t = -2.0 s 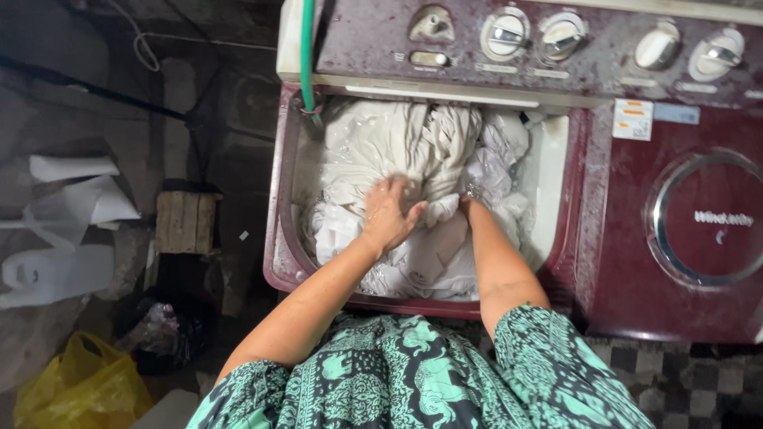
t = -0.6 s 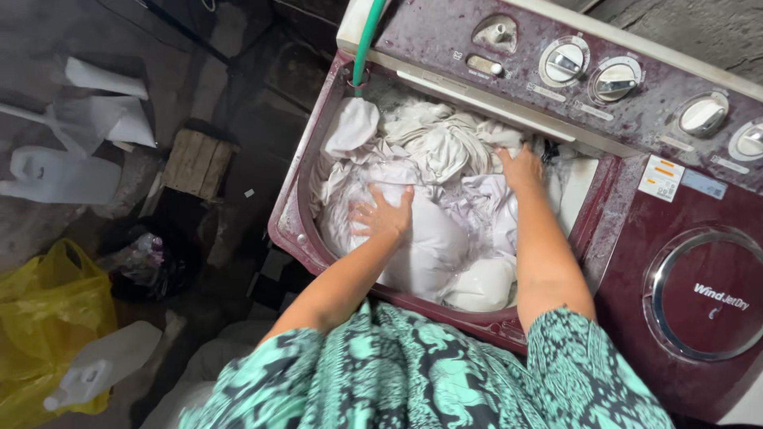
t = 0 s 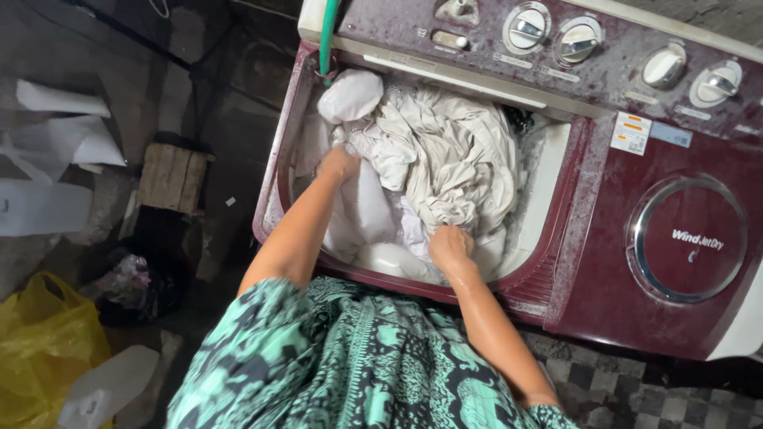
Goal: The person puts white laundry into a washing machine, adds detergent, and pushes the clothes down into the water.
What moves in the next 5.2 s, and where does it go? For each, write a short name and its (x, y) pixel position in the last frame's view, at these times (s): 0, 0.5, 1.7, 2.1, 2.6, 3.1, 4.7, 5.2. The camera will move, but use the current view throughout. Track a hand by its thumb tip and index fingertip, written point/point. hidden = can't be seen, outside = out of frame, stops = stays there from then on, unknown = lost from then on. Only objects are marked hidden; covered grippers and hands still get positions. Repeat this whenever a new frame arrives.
bundle of wet white laundry: (420, 176) (412, 174) (409, 170) (405, 178) (419, 177) (403, 175) (411, 173) (411, 173)
left hand: (361, 156)/(343, 145) (380, 165)/(337, 150) (377, 140)/(358, 109) (375, 111)/(366, 83) (352, 133)/(351, 119) (398, 200)/(401, 194) outside outside
right hand: (434, 236)/(440, 240) (455, 155)/(485, 140) (454, 158)/(481, 148) (467, 163)/(486, 156) (425, 171)/(470, 187) (452, 151)/(476, 137) (451, 218)/(457, 206) (415, 230)/(422, 218)

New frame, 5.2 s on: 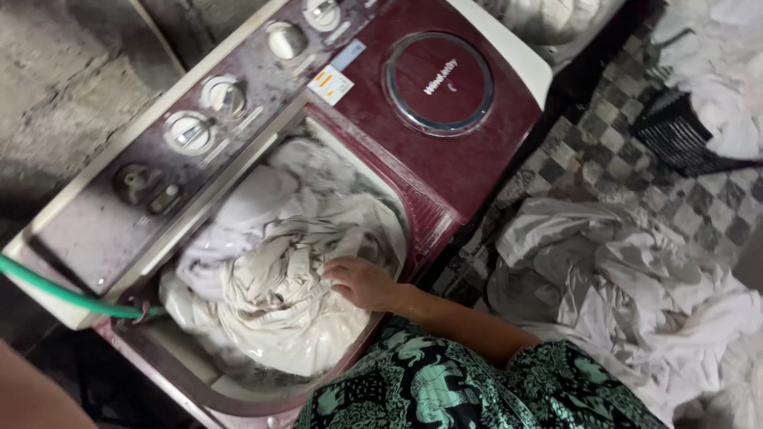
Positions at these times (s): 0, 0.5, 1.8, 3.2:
left hand: (56, 172)/(50, 175) (90, 197)/(79, 204) (616, 26)/(600, 10) outside
right hand: (333, 292)/(325, 280) (336, 303)/(327, 291) (636, 47)/(632, 36) outside

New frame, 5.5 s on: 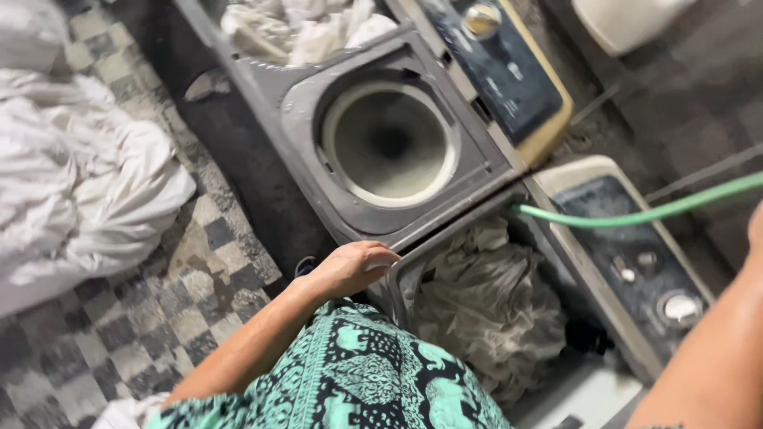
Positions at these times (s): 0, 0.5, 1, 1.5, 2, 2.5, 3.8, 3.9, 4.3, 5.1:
left hand: (385, 272)/(398, 260) (339, 239)/(350, 210) (174, 133)/(180, 111) (17, 67)/outside outside outside outside outside outside outside

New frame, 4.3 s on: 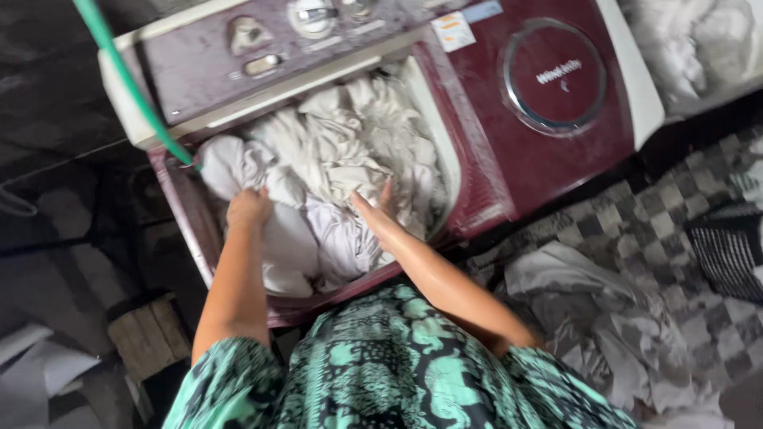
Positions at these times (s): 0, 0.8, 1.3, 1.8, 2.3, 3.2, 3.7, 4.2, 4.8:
left hand: (267, 188)/(252, 194) (374, 213)/(372, 213) (291, 184)/(265, 173) (369, 242)/(364, 247) (336, 174)/(322, 160) (399, 208)/(390, 202) (290, 174)/(264, 151) (355, 213)/(349, 215) (325, 216)/(280, 210)
right hand: (351, 194)/(389, 182) (360, 122)/(378, 117) (354, 213)/(365, 166) (348, 210)/(353, 173) (361, 167)/(349, 143) (336, 162)/(326, 142) (392, 213)/(373, 206) (368, 186)/(388, 151) (347, 168)/(344, 132)

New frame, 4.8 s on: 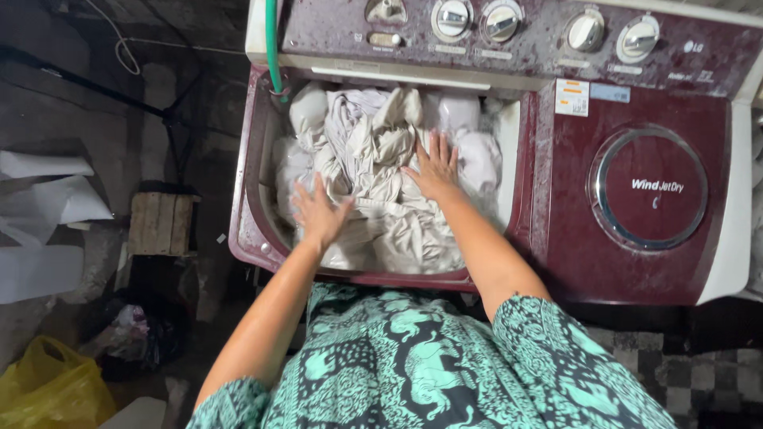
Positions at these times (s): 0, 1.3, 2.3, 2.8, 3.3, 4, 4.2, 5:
bundle of wet white laundry: (387, 176) (387, 181) (405, 183) (381, 179) (379, 180) (372, 180) (379, 179) (383, 178)
left hand: (360, 201)/(325, 174) (345, 187)/(317, 175) (361, 150)/(346, 144) (379, 194)/(347, 166) (374, 177)/(329, 166) (391, 194)/(352, 165) (378, 207)/(333, 205) (359, 148)/(340, 123)
right hand: (402, 172)/(418, 140) (417, 151)/(442, 109) (409, 220)/(420, 218) (416, 132)/(452, 101) (419, 205)/(432, 204) (446, 169)/(446, 121) (444, 196)/(443, 189) (423, 160)/(431, 132)

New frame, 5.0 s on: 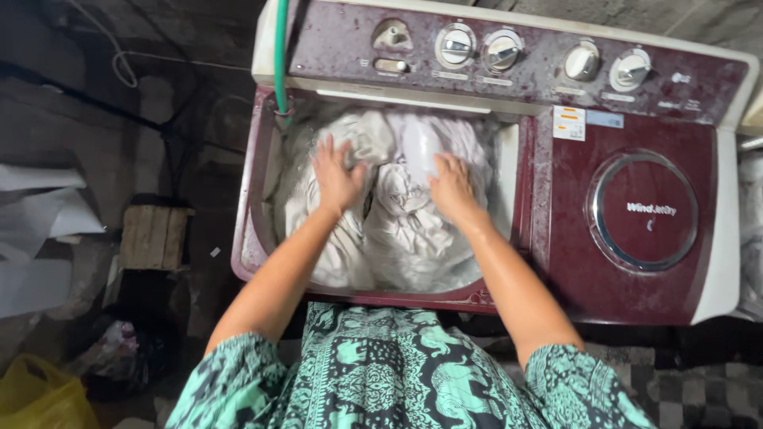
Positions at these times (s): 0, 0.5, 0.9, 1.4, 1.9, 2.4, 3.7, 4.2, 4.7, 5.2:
left hand: (364, 167)/(346, 142) (369, 225)/(322, 207) (371, 170)/(346, 145) (407, 248)/(394, 215) (335, 217)/(310, 186) (335, 167)/(311, 145) (355, 153)/(346, 136) (340, 237)/(334, 240) (432, 269)/(435, 273) (336, 164)/(344, 130)
right hand: (427, 179)/(435, 152) (432, 235)/(435, 227) (383, 253)/(395, 252) (408, 177)/(418, 143) (412, 231)/(417, 225) (388, 225)/(435, 219) (412, 222)/(447, 205) (399, 197)/(439, 197) (430, 178)/(434, 163) (413, 223)/(458, 202)

